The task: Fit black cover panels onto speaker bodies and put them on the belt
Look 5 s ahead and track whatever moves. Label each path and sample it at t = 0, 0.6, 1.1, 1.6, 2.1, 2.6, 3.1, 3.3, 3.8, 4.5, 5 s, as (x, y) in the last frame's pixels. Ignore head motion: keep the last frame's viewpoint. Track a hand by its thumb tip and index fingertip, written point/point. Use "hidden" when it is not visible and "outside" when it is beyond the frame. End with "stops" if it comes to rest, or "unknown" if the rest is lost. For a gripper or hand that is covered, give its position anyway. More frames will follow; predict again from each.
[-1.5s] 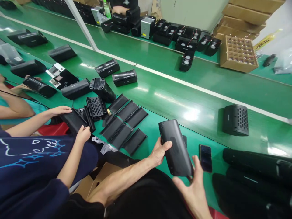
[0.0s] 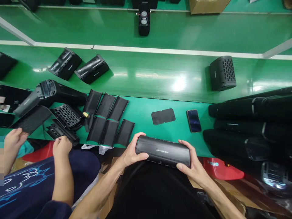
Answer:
black speaker with perforated cover: (163, 151) (163, 145) (160, 146) (161, 144) (162, 142) (161, 136) (184, 75) (189, 75) (196, 71) stops
black curved cover panel: (125, 133) (125, 133) (125, 133) (125, 133) (125, 133) (125, 133) (125, 133) (125, 133) (127, 133) (153, 134) (159, 137)
left hand: (147, 156)/(144, 135) (149, 144)/(146, 130) unknown
right hand: (178, 163)/(182, 142) (178, 152)/(178, 138) (176, 142)/(174, 138) (174, 139)/(171, 141) (176, 143)/(172, 140) (176, 143)/(172, 134) (184, 80)/(188, 81) (187, 81)/(191, 84) (129, 136)/(133, 139) (168, 121)/(166, 123) (173, 133)/(173, 140)

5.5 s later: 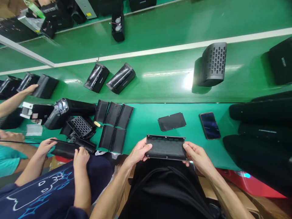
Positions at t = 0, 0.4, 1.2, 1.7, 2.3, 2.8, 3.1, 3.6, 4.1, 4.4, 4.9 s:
left hand: (153, 144)/(155, 143) (153, 144)/(155, 143) (153, 143)/(155, 143) (151, 142)/(154, 141) (151, 144)/(154, 141) (147, 141)/(151, 139) (132, 135)/(138, 132) (149, 140)/(152, 141) (148, 138)/(153, 139) stops

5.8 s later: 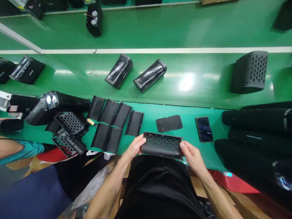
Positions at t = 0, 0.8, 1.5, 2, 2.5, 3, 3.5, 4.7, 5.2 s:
black speaker body: (150, 75) (150, 75) (150, 75) (175, 92) (198, 120) (147, 178) (145, 177) (158, 158) (165, 175)
black curved cover panel: (162, 145) (159, 133) (136, 124) (138, 125) (140, 135) (151, 149) (154, 148) (157, 135) (159, 136)
left hand: (146, 138)/(150, 138) (145, 147)/(153, 131) (126, 132)/(135, 121) (124, 127)/(140, 114) (127, 136)/(144, 118) (151, 150)/(163, 129) (156, 148)/(163, 125) (159, 132)/(166, 123) (152, 135)/(156, 117)
right hand: (181, 143)/(179, 150) (177, 134)/(174, 140) (144, 78)/(150, 73) (175, 88)/(191, 91) (213, 129)/(205, 109) (167, 142)/(178, 113) (168, 143)/(178, 115) (173, 146)/(179, 120) (180, 155)/(199, 137)

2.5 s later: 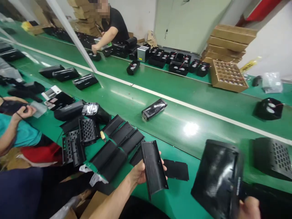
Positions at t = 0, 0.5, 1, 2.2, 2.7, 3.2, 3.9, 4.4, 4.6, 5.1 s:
black speaker body: (218, 178) (184, 209) (177, 209) (186, 189) (195, 201) outside (182, 216) (179, 194) (177, 193) (172, 191)
black curved cover panel: (154, 168) (162, 191) (164, 192) (169, 177) (172, 179) (178, 217) (177, 211) (176, 189) (175, 188) (170, 187)
left hand: (143, 164)/(159, 152) (166, 191)/(177, 171) (170, 191)/(177, 168) (174, 173)/(179, 166) (169, 174)/(171, 156) (169, 190)/(171, 160) (170, 177)/(168, 167) (170, 184)/(168, 171) (168, 180)/(167, 168) (171, 184)/(170, 163)
right hand: (227, 193)/(216, 166) (182, 189)/(194, 161) (179, 190)/(191, 162) (185, 197)/(193, 168) (191, 212)/(213, 197) outside/(209, 205) outside/(194, 209) (192, 208)/(185, 198) (191, 209)/(184, 198) (186, 205)/(177, 194)

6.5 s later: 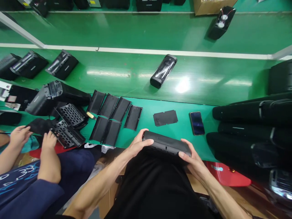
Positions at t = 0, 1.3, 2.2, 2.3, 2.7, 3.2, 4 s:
black speaker body: (166, 145) (166, 145) (204, 61) (226, 70) stops
black curved cover panel: (165, 154) (166, 145) (208, 57) (232, 68) stops
black curved cover panel: (133, 117) (133, 117) (133, 117) (133, 117) (150, 119) (160, 139) (161, 142)
left hand: (153, 140)/(150, 130) (151, 131)/(151, 133) (129, 120)/(129, 124) (131, 121)/(131, 125) (144, 121)/(145, 127) (143, 125)/(145, 129) (145, 136)/(146, 132)
right hand: (180, 151)/(182, 140) (180, 146)/(178, 142) (209, 86)/(201, 91) (208, 90)/(204, 95) (160, 126)/(160, 122) (177, 134)/(171, 133) (178, 139)/(175, 135)

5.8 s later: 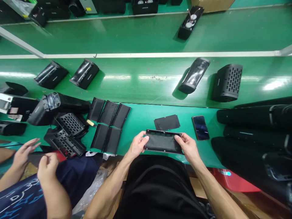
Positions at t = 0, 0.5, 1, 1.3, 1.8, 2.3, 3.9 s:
black curved cover panel: (163, 142) (162, 141) (162, 141) (162, 141) (163, 141) (162, 142) (153, 145)
left hand: (150, 137)/(149, 137) (150, 136)/(149, 137) (150, 136)/(150, 137) (151, 135)/(151, 136) (150, 135)/(150, 137) (146, 137)/(148, 136) (151, 130)/(164, 151)
right hand: (175, 135)/(177, 139) (167, 135)/(165, 132) (168, 134)/(166, 134) (168, 134)/(166, 133) (171, 134)/(170, 130) (182, 136)/(181, 132) (168, 130)/(169, 128)

